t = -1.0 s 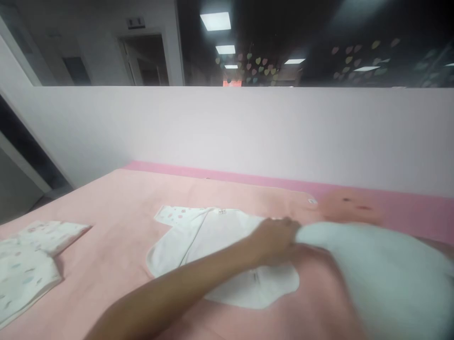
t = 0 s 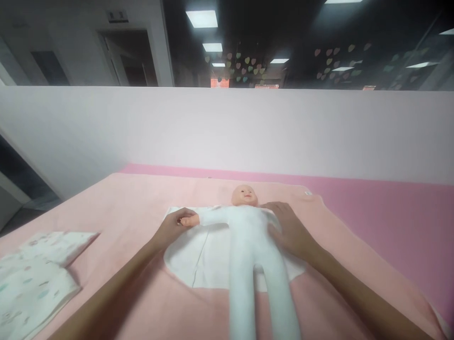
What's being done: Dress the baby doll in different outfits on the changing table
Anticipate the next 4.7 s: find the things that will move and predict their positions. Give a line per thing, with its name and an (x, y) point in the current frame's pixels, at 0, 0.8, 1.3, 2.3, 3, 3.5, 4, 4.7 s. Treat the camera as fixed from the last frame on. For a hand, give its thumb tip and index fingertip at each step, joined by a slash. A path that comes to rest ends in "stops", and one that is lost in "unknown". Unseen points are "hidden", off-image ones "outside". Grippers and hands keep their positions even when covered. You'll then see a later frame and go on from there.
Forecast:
baby doll with white body: (251, 241) (255, 244) (254, 246) (252, 244) (221, 236) (225, 240) (221, 236) (218, 234)
white baby wrap shirt: (222, 250) (224, 253) (221, 253) (225, 251) (249, 248) (253, 252) (253, 252) (249, 253)
left hand: (193, 223)/(197, 220) (208, 222)/(207, 224) (196, 212)/(196, 218) (205, 216)/(204, 217) (202, 210)/(203, 210) (176, 213)/(183, 209) (272, 238)/(273, 225) (263, 215)/(266, 210)
right hand: (268, 224)/(259, 208) (222, 221)/(220, 214) (222, 218)/(223, 216) (273, 232)/(265, 216) (241, 223)/(238, 208) (259, 234)/(253, 214) (274, 247)/(272, 221) (260, 231)/(266, 226)

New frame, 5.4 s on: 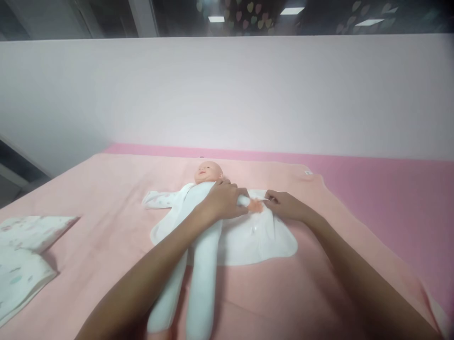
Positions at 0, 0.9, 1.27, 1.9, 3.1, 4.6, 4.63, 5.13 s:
baby doll with white body: (202, 212) (199, 212) (205, 214) (206, 220) (222, 214) stops
white baby wrap shirt: (231, 231) (239, 228) (237, 226) (234, 224) (220, 215) stops
left hand: (245, 209)/(246, 202) (244, 197)/(241, 191) (233, 198)/(236, 188) (212, 184)/(223, 177) (169, 206)/(165, 191) (157, 224)/(154, 224) (157, 226)/(154, 225) (196, 180)/(193, 186)
right hand: (265, 203)/(272, 207) (262, 206)/(274, 208) (249, 202)/(257, 207) (229, 200)/(234, 207) (265, 205)/(266, 193) (292, 224)/(307, 232) (292, 227)/(308, 235) (250, 185)/(253, 190)

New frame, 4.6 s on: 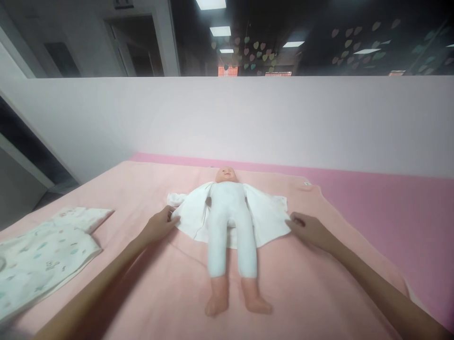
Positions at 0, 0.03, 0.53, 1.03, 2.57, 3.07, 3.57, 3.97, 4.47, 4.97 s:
patterned baby pants: (85, 219) (85, 219) (85, 219) (85, 219) hidden outside hidden hidden hidden hidden
left hand: (178, 217)/(175, 217) (178, 219)/(175, 218) (210, 183)/(206, 189) (207, 183)/(205, 186) unknown
right hand: (290, 222)/(303, 229) (290, 224)/(304, 232) (255, 189)/(257, 194) (254, 190)/(259, 196) unknown

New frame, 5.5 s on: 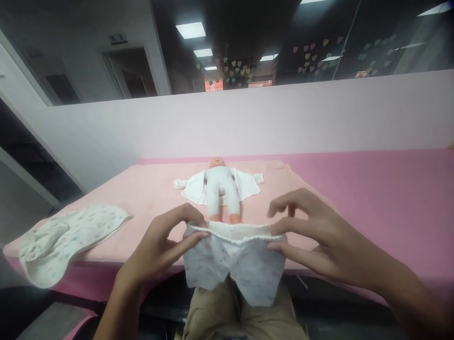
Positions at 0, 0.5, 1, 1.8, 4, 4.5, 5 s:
patterned baby pants: (236, 258) (236, 291) (228, 291) (216, 308) (252, 302) (248, 301) (256, 300)
left hand: (204, 230)/(205, 227) (210, 240)/(203, 236) (248, 283)/(244, 282) (245, 336)/(230, 283) outside/(238, 309) outside/(232, 313) outside/(240, 324)
right hand: (277, 246)/(273, 243) (271, 271)/(278, 280) (265, 313)/(257, 285) (230, 337)/(209, 298) outside/(267, 332) outside unknown

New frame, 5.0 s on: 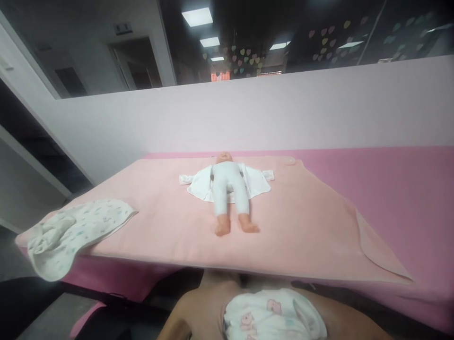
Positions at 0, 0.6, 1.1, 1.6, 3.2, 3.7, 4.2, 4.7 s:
patterned baby pants: (273, 316) (230, 179) (230, 225) (233, 226) (234, 206) (236, 218) (238, 223) (238, 221)
left hand: outside (230, 185)/(230, 177) (215, 221)/(215, 223) (214, 220)/(217, 222) (236, 185)/(236, 186) (239, 185)/(238, 187) (233, 203)/(232, 201) (232, 196)/(230, 195)

